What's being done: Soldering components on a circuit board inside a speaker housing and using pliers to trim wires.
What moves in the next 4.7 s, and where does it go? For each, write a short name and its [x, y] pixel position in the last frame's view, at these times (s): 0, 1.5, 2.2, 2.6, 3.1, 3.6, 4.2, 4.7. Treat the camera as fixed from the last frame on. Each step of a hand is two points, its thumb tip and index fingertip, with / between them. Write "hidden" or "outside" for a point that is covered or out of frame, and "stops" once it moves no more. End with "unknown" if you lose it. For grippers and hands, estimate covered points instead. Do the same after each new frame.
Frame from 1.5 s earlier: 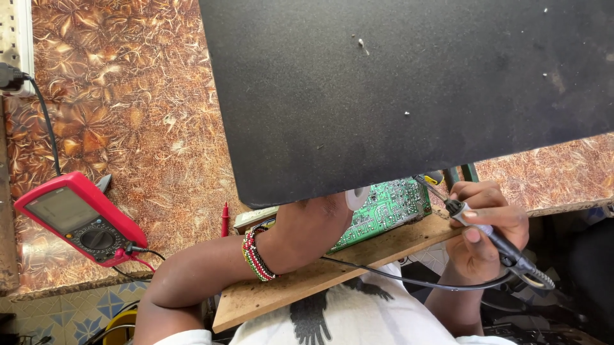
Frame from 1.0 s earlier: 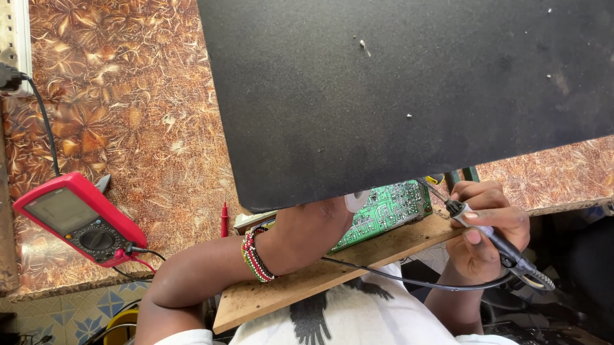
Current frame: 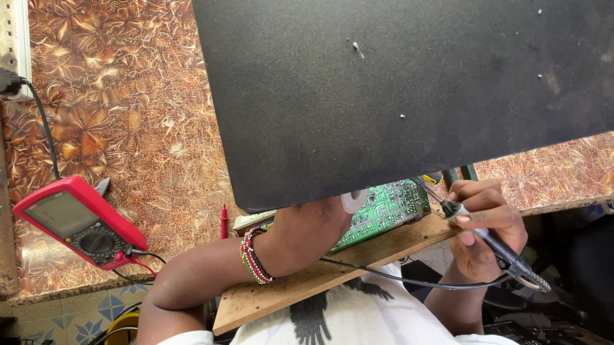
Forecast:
grey and black soldering iron: [473, 223] [474, 219] [473, 217] [476, 214] [474, 211] [474, 213] [476, 216] [477, 219]
left hand: [349, 187]/[361, 165] [348, 196]/[366, 167] [350, 196]/[366, 169] [350, 194]/[363, 165] [347, 191]/[361, 163] [344, 190]/[361, 164] [347, 193]/[361, 167] [340, 196]/[358, 172]
right hand: [470, 236]/[461, 224] [469, 225]/[468, 215] [469, 226]/[469, 214] [470, 222]/[470, 212] [469, 216]/[468, 205] [470, 221]/[471, 210] stops

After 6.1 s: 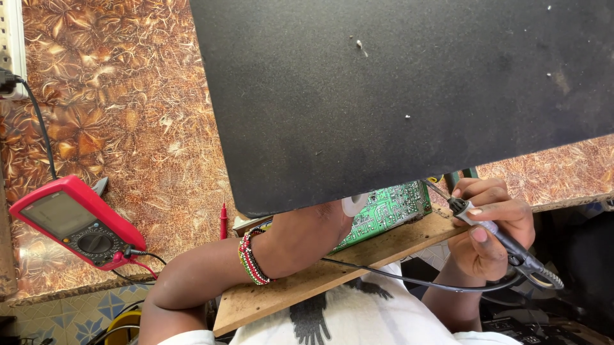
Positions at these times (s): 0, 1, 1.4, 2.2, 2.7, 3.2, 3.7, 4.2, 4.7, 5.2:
grey and black soldering iron: [482, 221] [482, 215] [489, 222] [486, 233] [482, 235] [480, 233] [480, 234] [477, 233] [474, 233] [481, 222]
left hand: [345, 194]/[366, 169] [341, 197]/[364, 171] [344, 200]/[367, 174] [355, 209]/[355, 170] [355, 217]/[342, 177] [353, 216]/[345, 180] [355, 209]/[357, 173] [353, 214]/[345, 175] [355, 216]/[352, 177] [358, 186]/[348, 169]
right hand: [477, 229]/[474, 218] [476, 223]/[476, 211] [487, 228]/[487, 217] [492, 249]/[482, 234] [487, 248]/[478, 235] [487, 246]/[475, 234] [487, 244]/[475, 232] [481, 248]/[472, 238] [474, 249]/[465, 241] [485, 239]/[472, 226]

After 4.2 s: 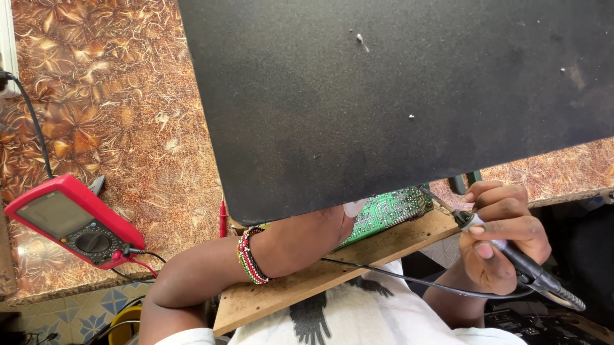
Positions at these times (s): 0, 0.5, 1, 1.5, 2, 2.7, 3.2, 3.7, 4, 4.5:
grey and black soldering iron: [480, 229] [477, 229] [483, 217] [479, 208] [483, 226] [481, 226] stops
white spool of solder wire: [355, 206] [355, 206] [355, 192] [359, 182] [354, 189] stops
left hand: [353, 210]/[345, 171] [355, 212]/[352, 173] [358, 182]/[348, 165] [352, 193]/[352, 159] [357, 178]/[348, 185] [345, 195]/[345, 156] [341, 193]/[353, 164] [334, 188]/[355, 166] [339, 198]/[348, 164] [337, 197]/[355, 170]
right hand: [484, 245]/[475, 235] [477, 246]/[468, 238] [488, 234]/[474, 221] [477, 215]/[477, 212] [486, 242]/[474, 226] [486, 241]/[472, 231] [486, 241]/[472, 231] [487, 244]/[475, 234] [486, 240]/[473, 232] [485, 239]/[471, 229]

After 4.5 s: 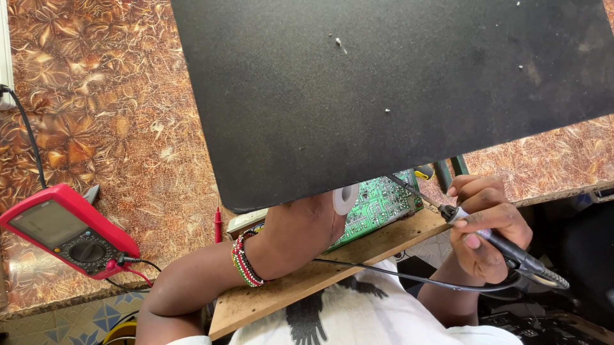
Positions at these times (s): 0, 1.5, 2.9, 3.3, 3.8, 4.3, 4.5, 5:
grey and black soldering iron: [465, 223] [464, 224] [461, 240] [469, 232] stops
left hand: [331, 201]/[348, 174] [336, 202]/[337, 163] [338, 198]/[340, 161] [343, 201]/[339, 164] [341, 200]/[339, 160] [338, 201]/[338, 167] [342, 198]/[339, 166] [337, 201]/[337, 165]
right hand: [472, 236]/[459, 228] [471, 240]/[457, 230] [460, 255]/[449, 249] [468, 245]/[457, 241] [465, 246]/[456, 242] [467, 244]/[458, 240] [473, 247]/[466, 238] [472, 244]/[458, 238]

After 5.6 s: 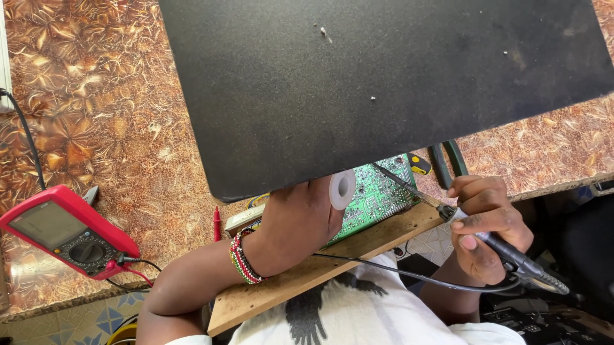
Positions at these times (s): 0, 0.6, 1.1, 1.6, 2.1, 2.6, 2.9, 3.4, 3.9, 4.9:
white spool of solder wire: [342, 188] [342, 187] [342, 187] [342, 188] [341, 191] [342, 191] [342, 191] [341, 190] [342, 190] [343, 315]
left hand: [334, 199]/[333, 163] [336, 196]/[333, 162] [336, 196]/[331, 160] [335, 195]/[333, 160] [333, 200]/[333, 161] [333, 203]/[333, 163] [332, 202]/[333, 162] [334, 199]/[332, 163] [335, 199]/[333, 161] [338, 327]/[363, 310]

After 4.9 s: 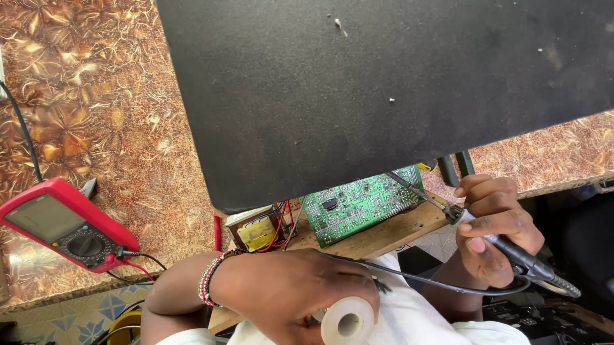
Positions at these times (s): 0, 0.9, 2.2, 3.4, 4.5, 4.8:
grey and black soldering iron: [472, 224] [468, 225] [458, 228] [485, 227] [488, 230] [489, 231]
white spool of solder wire: [347, 323] [345, 321] [344, 320] [340, 318] [289, 258] [283, 270]
left hand: [342, 336]/[367, 317] [341, 332]/[363, 317] [339, 335]/[364, 315] [335, 331]/[362, 318] [297, 265]/[302, 231] [306, 247]/[297, 238]
right hand: [473, 239]/[462, 232] [467, 241]/[458, 232] [459, 243]/[448, 236] [490, 246]/[482, 236] [494, 250]/[488, 236] [497, 250]/[493, 230]

